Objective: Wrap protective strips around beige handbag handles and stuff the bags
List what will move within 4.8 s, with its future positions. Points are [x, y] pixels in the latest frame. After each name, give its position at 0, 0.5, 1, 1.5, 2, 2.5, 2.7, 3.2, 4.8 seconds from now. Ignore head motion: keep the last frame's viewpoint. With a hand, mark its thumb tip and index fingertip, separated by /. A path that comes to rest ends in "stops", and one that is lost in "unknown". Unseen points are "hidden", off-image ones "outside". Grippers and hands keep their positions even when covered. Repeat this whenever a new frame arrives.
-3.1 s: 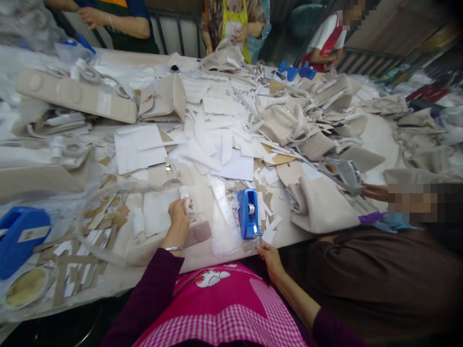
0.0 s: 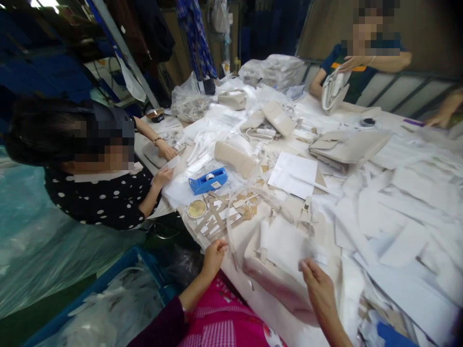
long beige bag strap: [231, 227] [229, 215] [231, 205] [216, 203] [204, 221] [206, 233] [204, 230] [193, 228] [240, 213]
left hand: [224, 249]/[228, 246] [219, 202]/[224, 202] [219, 195]/[222, 197] [194, 203]/[194, 203] [193, 224]/[189, 227] [201, 239]/[203, 243] [197, 238]/[199, 242] [183, 234]/[186, 241] unknown
right hand: [301, 265]/[302, 276] [234, 228]/[236, 233] [240, 228]/[239, 234] [226, 203]/[220, 198] [210, 224]/[210, 229] [203, 236]/[203, 241] [201, 236]/[200, 241] [187, 235]/[187, 238] [242, 214]/[244, 216]

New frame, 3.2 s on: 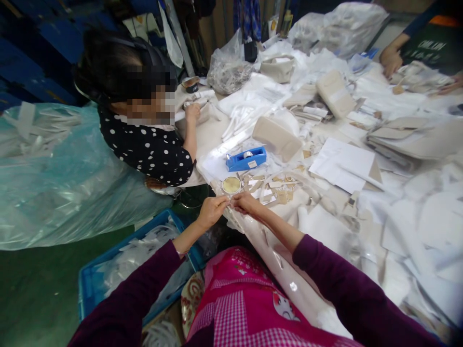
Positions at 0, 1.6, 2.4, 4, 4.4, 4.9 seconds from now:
long beige bag strap: [235, 200] [278, 194] [303, 205] [281, 196] [285, 201] [292, 195]
right hand: [231, 204]/[232, 208] [284, 195]/[286, 197] [312, 200]/[305, 199] [279, 208]/[281, 203] [286, 209]/[287, 208] [298, 195]/[295, 194]

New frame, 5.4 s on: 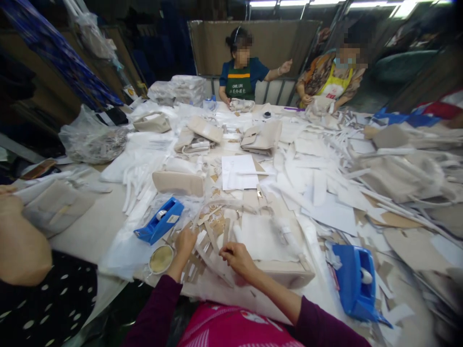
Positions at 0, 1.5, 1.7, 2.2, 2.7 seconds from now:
long beige bag strap: [206, 246] [228, 213] [254, 219] [285, 220] [272, 209]
left hand: [197, 233]/[194, 236] [237, 215]/[236, 214] [254, 191]/[255, 189] [292, 221]/[290, 220] [281, 217]/[279, 212]
right hand: [225, 252]/[221, 255] [268, 187]/[266, 191] [272, 214]/[259, 222] [281, 232]/[271, 235] [281, 222]/[277, 227]

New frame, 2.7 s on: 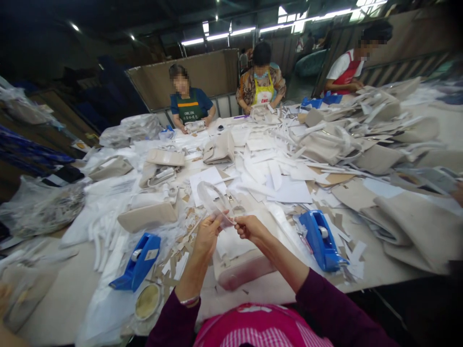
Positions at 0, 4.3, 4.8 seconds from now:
long beige bag strap: [221, 210] [222, 217] [224, 222]
right hand: [234, 217]/[232, 224] [217, 224]/[214, 220] unknown

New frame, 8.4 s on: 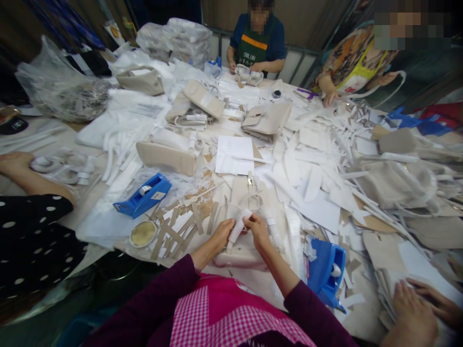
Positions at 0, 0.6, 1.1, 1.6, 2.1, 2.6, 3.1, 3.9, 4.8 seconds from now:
beige handbag: [250, 233] [248, 236] [246, 244] [249, 250] [258, 245] [260, 245] [261, 247] [263, 254] [256, 254]
long beige bag strap: [245, 218] [239, 220] [236, 225] [233, 231] [235, 227] [235, 227] [237, 223] [237, 224] [233, 222]
brown and white paper strip: hidden hidden [213, 203] [241, 202] [263, 229] [247, 230] [243, 230] [241, 226] [233, 217]
right hand: [245, 219]/[245, 221] [241, 215]/[244, 213] [217, 209]/[212, 204] [245, 210]/[246, 212] [270, 234]/[272, 235] [247, 231]/[251, 233] [247, 232]/[249, 233] [254, 233]/[244, 229] [238, 221]/[232, 215]

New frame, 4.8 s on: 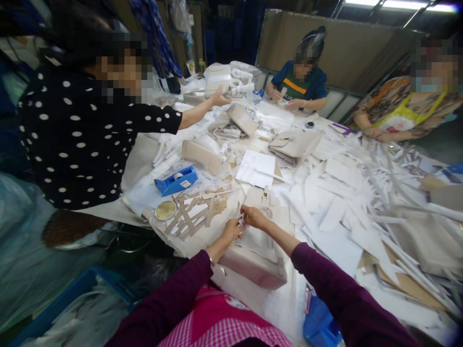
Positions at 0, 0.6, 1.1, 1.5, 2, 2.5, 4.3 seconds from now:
long beige bag strap: [241, 222] [240, 226] [239, 230] [243, 227] [253, 222] [251, 223] [248, 221]
brown and white paper strip: [242, 218] [239, 223] [240, 229] [243, 226] [251, 224] [250, 224] [246, 223]
piece of clear tape: hidden hidden hidden hidden hidden outside [248, 223]
right hand: [246, 222]/[241, 216] [241, 223]/[241, 224] [255, 230]/[240, 223] [278, 232]/[268, 215] outside/[359, 346] outside [248, 227]/[253, 222]

